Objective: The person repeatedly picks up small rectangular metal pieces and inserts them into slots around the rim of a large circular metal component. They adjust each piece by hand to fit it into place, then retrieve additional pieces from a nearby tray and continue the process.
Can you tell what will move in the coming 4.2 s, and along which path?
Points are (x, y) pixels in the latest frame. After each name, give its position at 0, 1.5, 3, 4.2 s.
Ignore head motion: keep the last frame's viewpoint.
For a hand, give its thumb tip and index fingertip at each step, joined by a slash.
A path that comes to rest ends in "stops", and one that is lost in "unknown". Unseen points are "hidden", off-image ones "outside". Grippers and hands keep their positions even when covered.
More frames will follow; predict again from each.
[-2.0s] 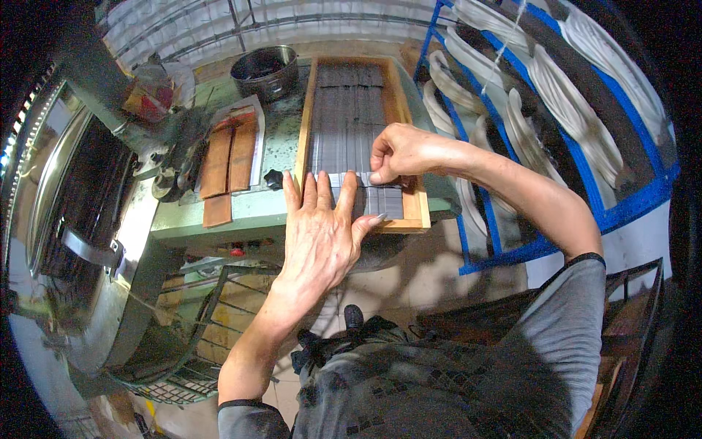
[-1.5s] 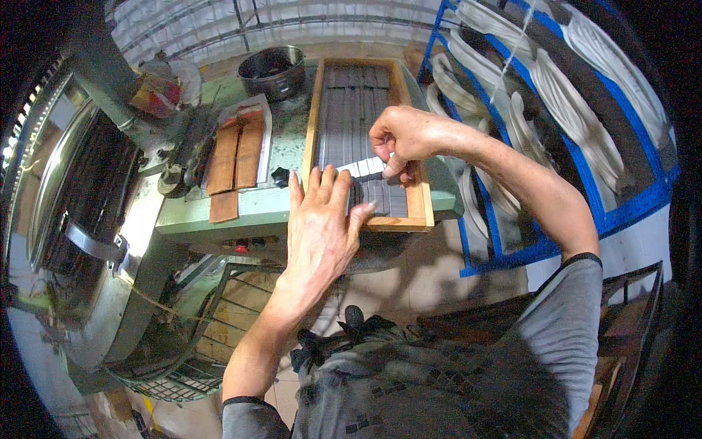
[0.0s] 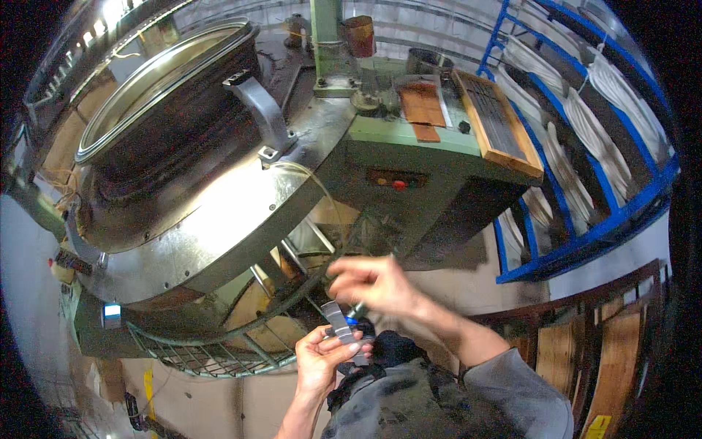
large stack of thin metal needles: (342, 329) (247, 344) (125, 306) (150, 328)
left hand: (356, 345)/(347, 324) (249, 359)/(249, 341) (122, 313)/(114, 302) (164, 339)/(152, 325)
right hand: (341, 289)/(335, 273) (427, 168)/(430, 169) (384, 262)/(388, 263) (212, 304)/(245, 308)

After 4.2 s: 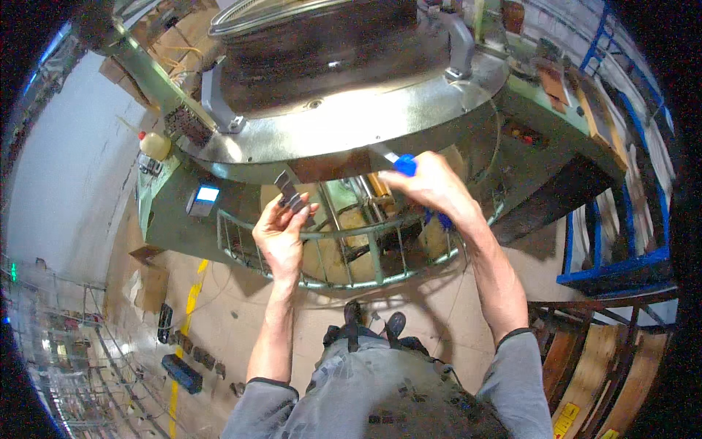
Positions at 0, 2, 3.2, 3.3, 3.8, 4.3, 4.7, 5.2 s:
large stack of thin metal needles: (291, 193) (289, 219) (280, 245) (282, 246) (280, 247) (280, 242) (276, 231) (278, 237)
left hand: (305, 208)/(294, 191) (267, 214)/(280, 213) (269, 241)/(278, 230) (267, 241)/(276, 233) (267, 239)/(280, 231) (266, 236)/(279, 227) (259, 229)/(271, 218) (272, 234)/(278, 221)
right hand: (389, 175)/(415, 189) (281, 199)/(283, 197) (276, 210)/(282, 216) (279, 212)/(284, 217) (279, 203)/(285, 214) (276, 205)/(282, 214) (281, 206)/(285, 210) (275, 205)/(280, 205)

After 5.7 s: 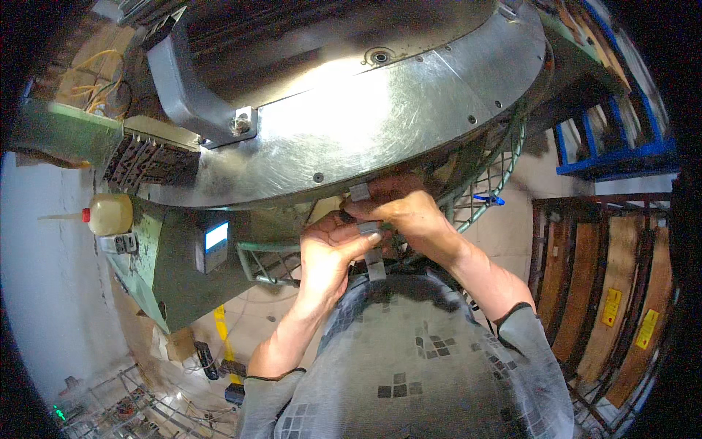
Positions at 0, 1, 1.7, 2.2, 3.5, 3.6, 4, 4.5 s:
large stack of thin metal needles: (369, 230) (361, 115) (362, 132) stops
small bunch of thin metal needles: hidden (374, 166) (375, 63) outside outside stops
left hand: (374, 239)/(365, 214) (360, 175)/(369, 128) (366, 38)/(351, 21) outside (309, 16)/(311, 1) (316, 18)/(315, 2) (318, 22)/(318, 2) (317, 17)/outside
right hand: (357, 209)/(353, 209) (380, 178)/(375, 174) (387, 97)/(382, 77) (341, 15)/(340, 20) outside stops

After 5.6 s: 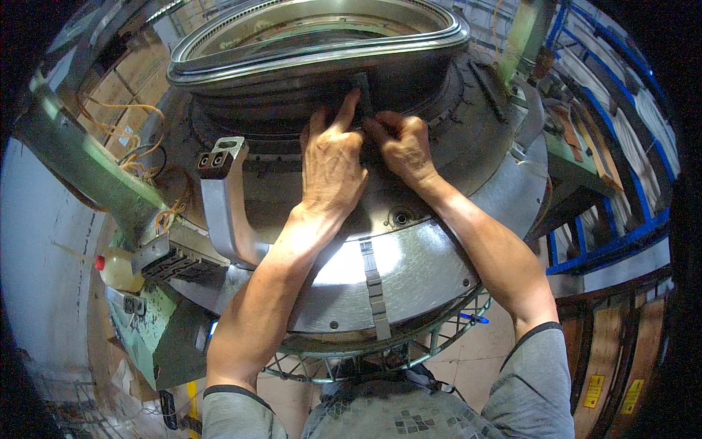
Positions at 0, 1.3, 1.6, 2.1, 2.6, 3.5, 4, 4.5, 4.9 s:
left hand: (353, 159)/(358, 140) (352, 162)/(357, 144) (352, 161)/(358, 143) (352, 161)/(356, 144) (351, 160)/(356, 143) (321, 139)/(322, 140) (311, 127)/(328, 111) (298, 125)/(293, 128) (299, 118)/(291, 117)
right hand: (366, 124)/(369, 124) (368, 122)/(372, 121) (368, 122)/(372, 121) (369, 121)/(374, 119) (369, 122)/(375, 120) (354, 120)/(366, 127) (358, 135)/(365, 143) (373, 140)/(371, 140) (364, 127)/(370, 126)

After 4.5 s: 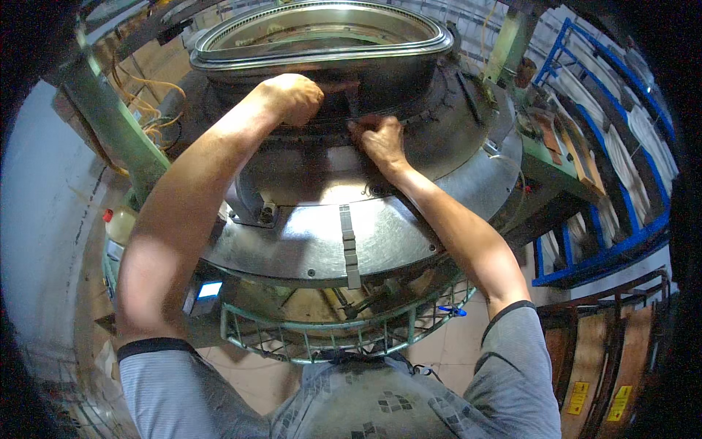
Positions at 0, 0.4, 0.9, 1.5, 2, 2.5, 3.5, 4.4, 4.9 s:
small bunch of thin metal needles: hidden hidden hidden hidden hidden hidden (377, 224) (352, 102) (364, 100)
left hand: (298, 115)/(293, 117) (300, 108)/(293, 106) (301, 104)/(302, 106) (319, 139)/(323, 129) (321, 148)/(320, 146) (320, 156)/(322, 147) (335, 208)/(336, 191) (358, 106)/(357, 106) (356, 120)/(357, 112)
right hand: (361, 132)/(360, 132) (354, 121)/(360, 120) (348, 94)/(371, 97) (349, 81)/(340, 82) (355, 81)/(347, 80) (379, 92)/(374, 96) (383, 260)/(390, 250) (361, 125)/(359, 125) (369, 122)/(366, 126)

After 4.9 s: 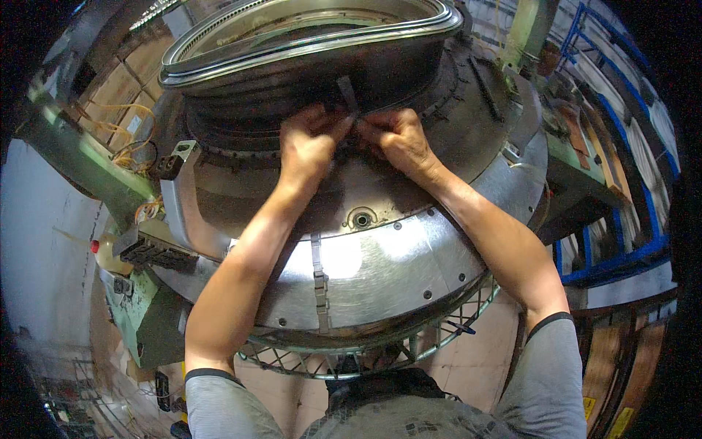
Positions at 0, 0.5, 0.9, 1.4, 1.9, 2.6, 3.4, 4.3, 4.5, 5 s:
left hand: (340, 127)/(342, 116) (344, 151)/(347, 118) (347, 155)/(347, 122) (346, 152)/(348, 123) (345, 151)/(347, 124) (346, 153)/(348, 123) (345, 154)/(348, 129) (343, 152)/(346, 133) stops
right hand: (356, 127)/(354, 133) (362, 124)/(358, 119) (358, 121)/(359, 120) (359, 122)/(358, 119) (361, 124)/(357, 121) (360, 122)/(357, 117) stops

